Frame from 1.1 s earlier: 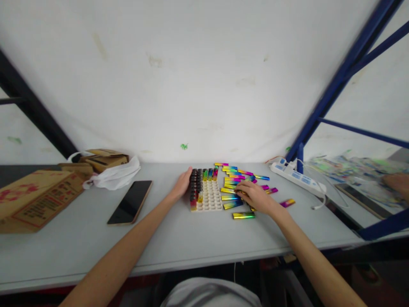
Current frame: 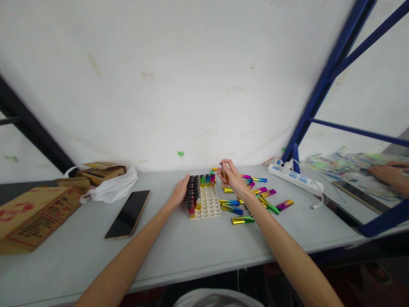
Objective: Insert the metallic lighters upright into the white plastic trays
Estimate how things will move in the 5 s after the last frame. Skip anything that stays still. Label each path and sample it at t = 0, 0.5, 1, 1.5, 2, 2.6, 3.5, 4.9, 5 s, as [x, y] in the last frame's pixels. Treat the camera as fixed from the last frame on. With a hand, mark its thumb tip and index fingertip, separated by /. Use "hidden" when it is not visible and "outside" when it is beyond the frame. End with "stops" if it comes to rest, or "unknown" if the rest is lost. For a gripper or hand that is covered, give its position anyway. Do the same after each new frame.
iridescent gold-green lighter: [225, 174] [218, 185] [219, 187] [218, 188] [217, 185] [201, 205] [198, 206] stops
iridescent gold-magenta lighter: [217, 170] [217, 170] [217, 170] [217, 170] [217, 170] [217, 170] [218, 170] [246, 179] [246, 179]
right hand: [222, 165]/[221, 167] [214, 178]/[221, 190] [214, 183]/[221, 192] [212, 185]/[220, 194] [212, 182]/[217, 190] [202, 201]/[209, 207] [220, 167]/[218, 167] [246, 174]/[244, 176] [252, 171]/[248, 173]

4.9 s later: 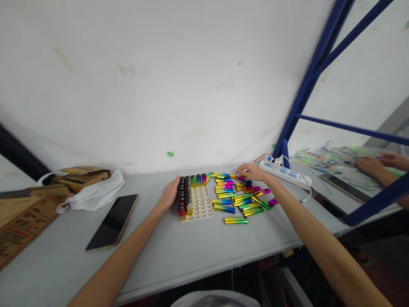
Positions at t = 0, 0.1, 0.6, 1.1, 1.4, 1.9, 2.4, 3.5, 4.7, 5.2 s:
iridescent gold-green lighter: hidden hidden hidden hidden hidden hidden hidden [248, 193] [210, 187] [208, 189]
right hand: [238, 172]/[237, 174] [243, 169]/[240, 170] [249, 183]/[246, 181] [261, 180]/[260, 180] [270, 177]/[267, 177] [272, 193]/[268, 186] [250, 204]/[244, 190] [245, 198]/[243, 197] [200, 186]/[209, 194] [198, 186]/[209, 196]

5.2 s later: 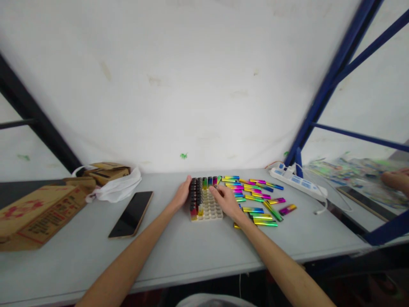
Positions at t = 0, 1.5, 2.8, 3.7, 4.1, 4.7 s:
iridescent gold-green lighter: [218, 191] [206, 211] [200, 213] stops
iridescent gold-green lighter: hidden hidden [237, 189] [226, 190] [221, 191] [220, 191]
right hand: [209, 187]/[219, 198] [207, 209]/[213, 216] [240, 191]/[239, 190] unknown

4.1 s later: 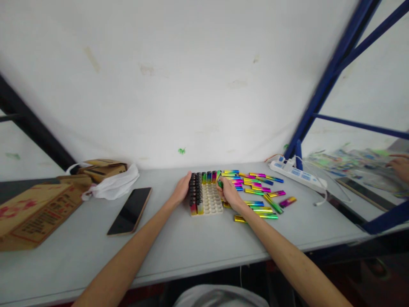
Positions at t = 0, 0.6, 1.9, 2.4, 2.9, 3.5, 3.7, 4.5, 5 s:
iridescent gold-green lighter: [220, 185] [220, 185] [205, 180] hidden hidden hidden hidden hidden hidden
iridescent gold-green lighter: hidden hidden hidden [227, 174] [227, 174] [227, 172] [228, 162] [223, 181] [222, 183]
right hand: [219, 176]/[221, 189] [219, 176]/[220, 190] [204, 180]/[206, 182] [223, 163]/[223, 167] [234, 175]/[230, 175] [232, 174]/[231, 174] [231, 164]/[229, 165] [221, 170]/[222, 185] [221, 177]/[225, 188]

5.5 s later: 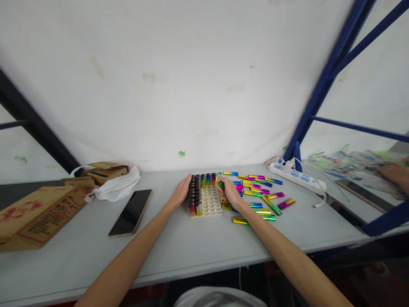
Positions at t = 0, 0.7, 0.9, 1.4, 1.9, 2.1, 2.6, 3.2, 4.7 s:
iridescent gold-green lighter: [220, 184] [219, 182] [217, 181] [206, 186] stops
iridescent gold-green lighter: [218, 176] [218, 176] [218, 176] [218, 176] [218, 176] [218, 176] [218, 176] [224, 167] [215, 187]

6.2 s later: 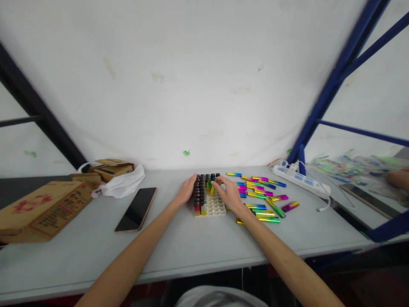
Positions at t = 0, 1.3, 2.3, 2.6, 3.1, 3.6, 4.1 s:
iridescent gold-green lighter: hidden [263, 188] [230, 185] [218, 186] stops
right hand: [212, 183]/[213, 185] [260, 187]/[259, 187] [225, 174]/[229, 183] [215, 175]/[214, 180] [218, 175]/[220, 190] [219, 180]/[219, 191] [220, 179]/[221, 192]

